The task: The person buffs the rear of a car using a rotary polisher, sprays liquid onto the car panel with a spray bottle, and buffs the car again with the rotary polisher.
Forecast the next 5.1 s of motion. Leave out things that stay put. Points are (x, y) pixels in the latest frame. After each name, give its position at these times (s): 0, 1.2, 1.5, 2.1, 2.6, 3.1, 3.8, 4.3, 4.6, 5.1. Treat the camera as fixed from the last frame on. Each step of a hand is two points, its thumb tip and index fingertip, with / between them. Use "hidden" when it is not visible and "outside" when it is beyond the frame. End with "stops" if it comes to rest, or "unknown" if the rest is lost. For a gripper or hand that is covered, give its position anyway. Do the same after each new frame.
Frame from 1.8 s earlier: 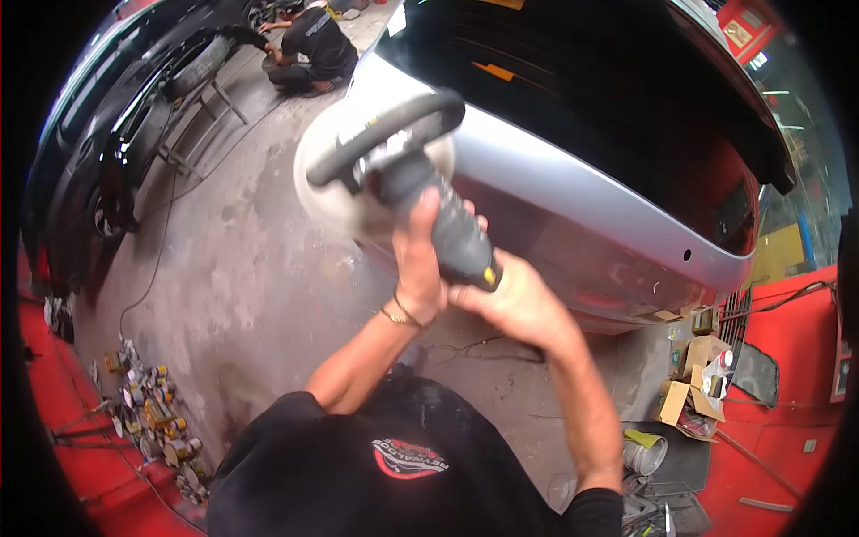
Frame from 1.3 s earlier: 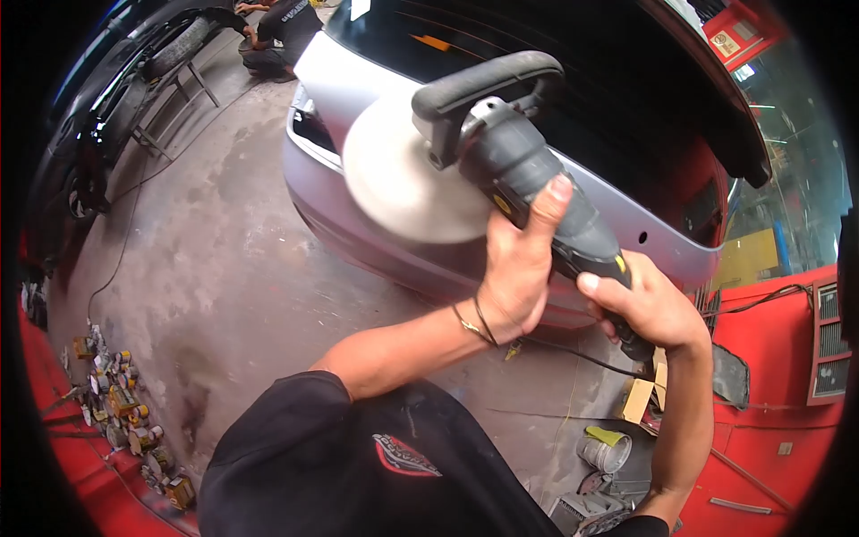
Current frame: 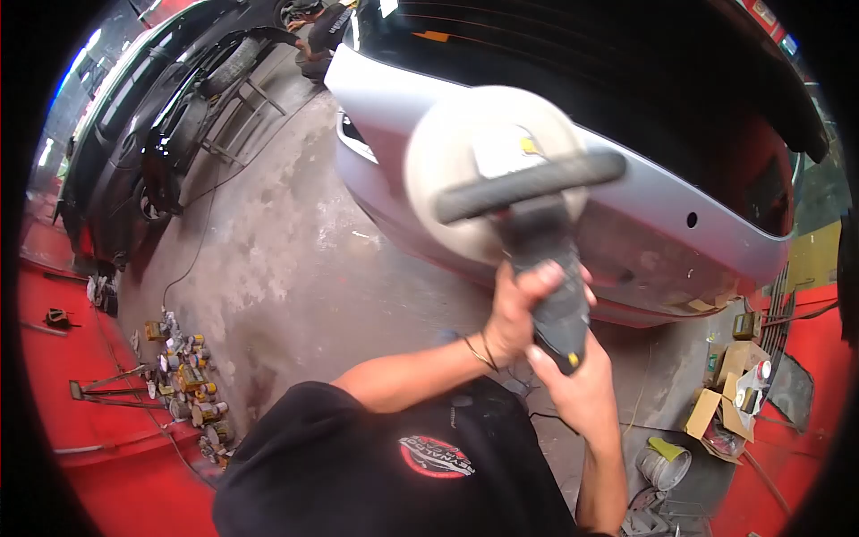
rotary polisher with wool pad: (529, 217) (443, 179) (669, 276) (759, 348) (687, 288) (565, 299) (704, 353) (604, 340) (485, 303) (546, 323)
left hand: (551, 267)/(578, 269) (457, 230)/(485, 211) (681, 333)/(676, 319) (752, 384)/(744, 366) (695, 331)/(682, 322) (581, 337)/(584, 324) (690, 386)/(683, 355) (578, 383)/(583, 338) (480, 365)/(482, 327) (532, 374)/(538, 335)
right hand: (536, 350)/(553, 327) (466, 320)/(476, 293) (629, 386)/(630, 363) (701, 394)/(699, 396) (632, 374)/(630, 365) (564, 385)/(566, 368) (648, 375)/(645, 360) (517, 367)/(512, 356) (418, 367)/(421, 362) (466, 366)/(470, 362)

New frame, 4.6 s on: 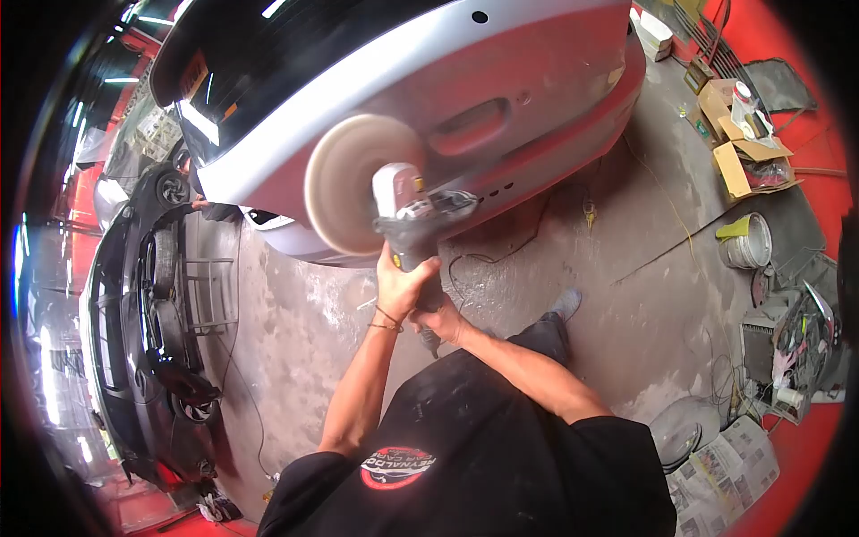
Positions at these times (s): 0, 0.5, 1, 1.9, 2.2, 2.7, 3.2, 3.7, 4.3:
rotary polisher with wool pad: (403, 217) (464, 187) (600, 156) (604, 146) (503, 209) (343, 292) (402, 257) (487, 194) (457, 201)
left hand: (436, 261)/(416, 235) (484, 229)/(466, 201) (602, 193)/(569, 171) (606, 184)/(576, 164) (495, 248)/(474, 220) (342, 329)/(331, 301) (388, 302)/(380, 267) (475, 235)/(460, 200) (451, 244)/(435, 207)
right hand: (410, 315)/(410, 309) (445, 280)/(446, 275) (560, 210)/(555, 224) (568, 202)/(557, 204) (462, 266)/(450, 257) (306, 347)/(305, 352) (346, 313)/(347, 305) (418, 261)/(426, 245) (422, 280)/(440, 250)

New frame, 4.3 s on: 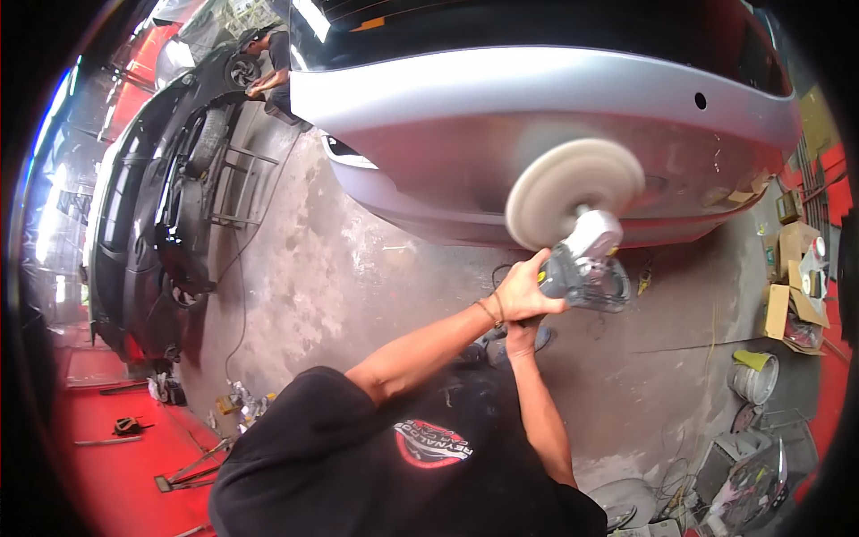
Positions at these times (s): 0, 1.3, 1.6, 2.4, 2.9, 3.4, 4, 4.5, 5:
rotary polisher with wool pad: (577, 255) (429, 266) (369, 225) (408, 207) (645, 220) (809, 210) (823, 175) (818, 229) (783, 267)
left hand: (564, 306)/(558, 254) (434, 266)/(471, 254) (356, 235)/(410, 210) (407, 229)/(432, 212) (683, 267)/(680, 246) (823, 249)/(810, 235) (836, 202)/(830, 198) (823, 248)/(815, 232) (795, 282)/(781, 278)
right hand: (502, 309)/(530, 285) (516, 316)/(529, 292) (468, 278)/(473, 256) (477, 299)/(495, 269) (642, 327)/(654, 305) (776, 294)/(772, 303) (814, 239)/(806, 236) (824, 271)/(820, 270) (820, 265)/(819, 267)

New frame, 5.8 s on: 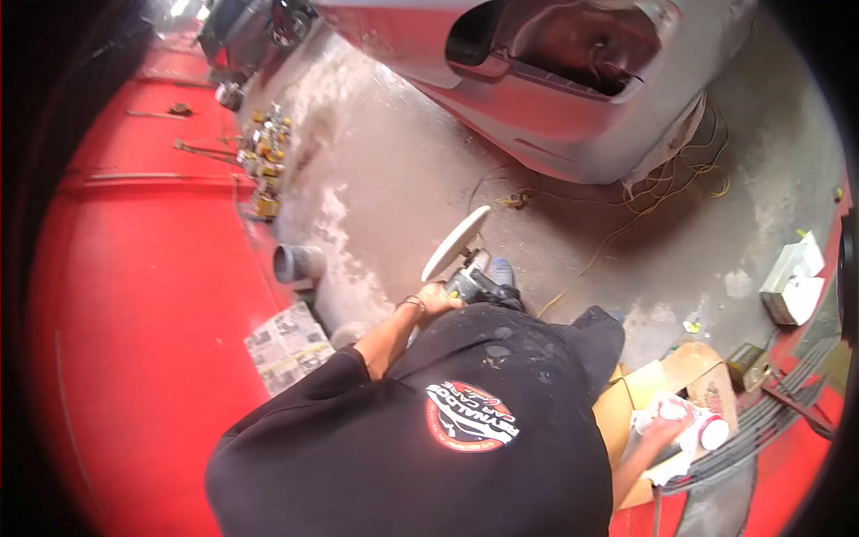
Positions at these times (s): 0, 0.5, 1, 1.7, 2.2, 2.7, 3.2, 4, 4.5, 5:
rotary polisher with wool pad: (466, 275) (377, 275) (329, 245) (171, 131) (185, 120) (222, 70) (278, 51) (305, 54) (307, 54) (302, 49)
small spray bottle with blue top: hidden (433, 218) (369, 146) (330, 100) (289, 67) (298, 56) (301, 44) outside (276, 9) (282, 34)
left hand: (462, 307)/(452, 297) (384, 292)/(384, 293) (335, 265)/(327, 259) (183, 130)/(182, 117) (190, 126)/(193, 107) (222, 78)/(235, 66) (276, 50)/(286, 50) (308, 49)/(314, 52) (308, 49)/(314, 52) (302, 44)/(310, 48)
right hand: (681, 406)/(682, 401) (456, 184)/(428, 209) (382, 118)/(368, 151) (331, 83)/(330, 108) (291, 48)/(289, 68) (302, 43)/(301, 55) (304, 35)/(303, 43) outside outside/(280, 1) (279, 23)/(281, 31)

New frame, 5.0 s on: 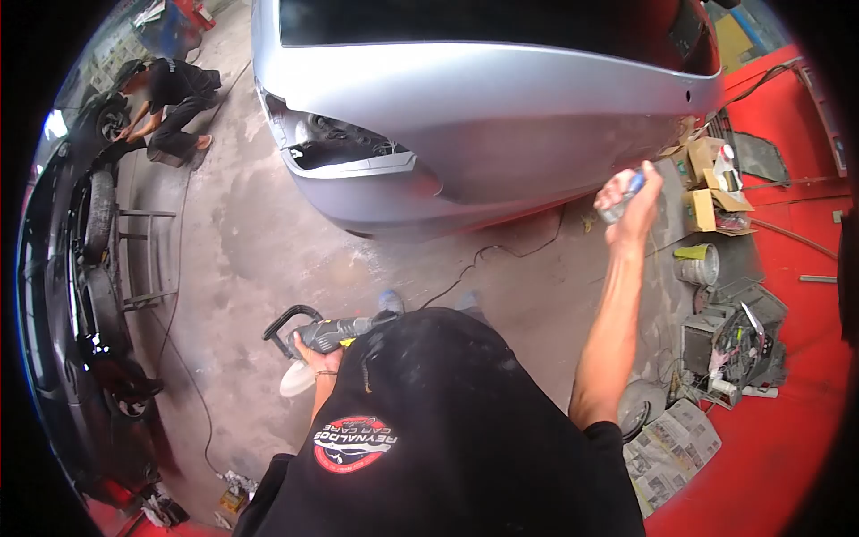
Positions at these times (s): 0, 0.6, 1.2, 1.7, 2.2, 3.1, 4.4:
small spray bottle with blue top: (623, 196) (513, 238) (575, 249) (638, 208) (715, 144) (596, 221) hidden
right hand: (650, 161)/(627, 188) (522, 211)/(507, 239) (599, 234)/(575, 245) (667, 191)/(643, 202) (728, 120)/(716, 142) (595, 221)/(594, 217) (554, 330)/(548, 327)

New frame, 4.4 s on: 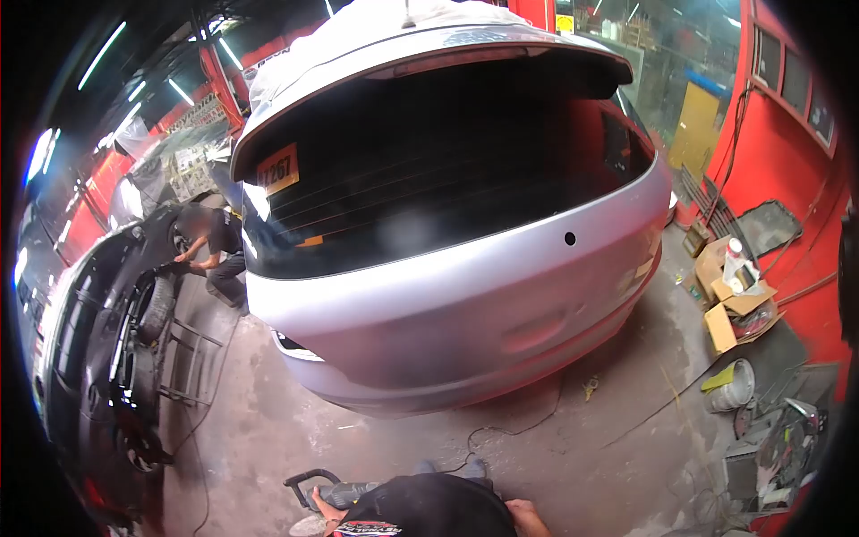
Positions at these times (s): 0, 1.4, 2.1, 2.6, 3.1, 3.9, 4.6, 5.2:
rotary polisher with wool pad: hidden (235, 420) (327, 437) (383, 441) (501, 336) (372, 366) (476, 310) (284, 352)
small spray bottle with blue top: hidden (502, 521) outside hidden hidden hidden hidden hidden
right hand: (500, 503)/(498, 501) (493, 532)/(495, 514) (519, 533)/(510, 527) (492, 502)/(499, 476) (477, 445)/(482, 440) (385, 460)/(402, 450) (445, 410)/(452, 414) (319, 438)/(338, 428)

